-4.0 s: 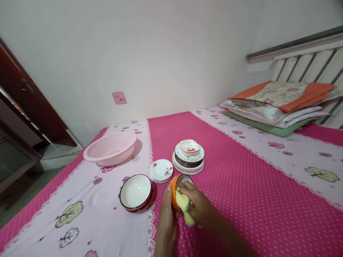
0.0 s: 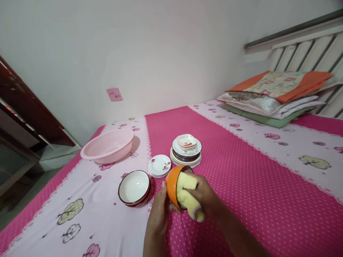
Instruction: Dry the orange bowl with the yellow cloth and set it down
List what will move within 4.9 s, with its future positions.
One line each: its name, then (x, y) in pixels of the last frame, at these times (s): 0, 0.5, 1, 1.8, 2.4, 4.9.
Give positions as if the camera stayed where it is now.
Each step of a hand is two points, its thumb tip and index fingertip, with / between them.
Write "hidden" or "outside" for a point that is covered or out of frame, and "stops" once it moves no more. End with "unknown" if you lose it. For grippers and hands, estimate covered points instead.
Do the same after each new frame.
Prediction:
yellow cloth: (189, 196) (183, 200) (190, 196) (184, 199) (177, 204) (181, 198)
left hand: (167, 182)/(175, 179) (162, 180)/(172, 173) (169, 182)/(175, 177) (167, 180)/(172, 174) (157, 178)/(170, 174) (174, 182)/(173, 175)
right hand: (180, 192)/(177, 188) (174, 196)/(173, 192) (182, 191)/(177, 184) (178, 193)/(170, 187) (172, 201)/(169, 202) (174, 192)/(169, 193)

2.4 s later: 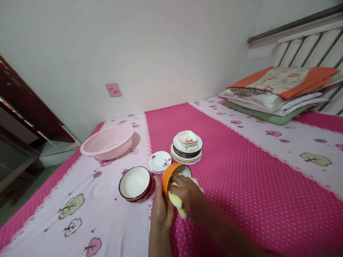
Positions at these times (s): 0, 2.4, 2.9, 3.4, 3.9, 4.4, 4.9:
orange bowl: (175, 178) (177, 175) (169, 176) (162, 174) (183, 190) (179, 190) (179, 188)
yellow cloth: (177, 200) (182, 194) (190, 184) (198, 174) (206, 165) (187, 185) (193, 192)
left hand: (158, 175)/(171, 170) (175, 178)/(174, 171) (160, 176)/(162, 169) (149, 175)/(151, 167) (169, 178)/(174, 172) (178, 179)/(179, 171) (186, 192)/(180, 175)
right hand: (172, 196)/(169, 197) (175, 187)/(170, 189) unknown

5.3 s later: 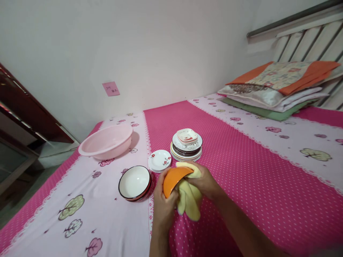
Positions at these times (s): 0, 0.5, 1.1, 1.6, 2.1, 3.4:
orange bowl: (176, 181) (175, 182) (172, 181) (174, 182) (172, 179) (175, 171)
yellow cloth: (189, 193) (187, 194) (184, 196) (186, 195) (181, 196) (184, 188)
left hand: (176, 187)/(171, 169) (178, 188)/(171, 169) (174, 188)/(158, 165) (176, 187)/(171, 171) (171, 185)/(160, 170) (170, 180)/(161, 170)
right hand: (181, 180)/(179, 164) (179, 183)/(177, 168) (177, 184)/(174, 165) (178, 183)/(176, 166) (177, 180)/(174, 167) (178, 176)/(175, 174)

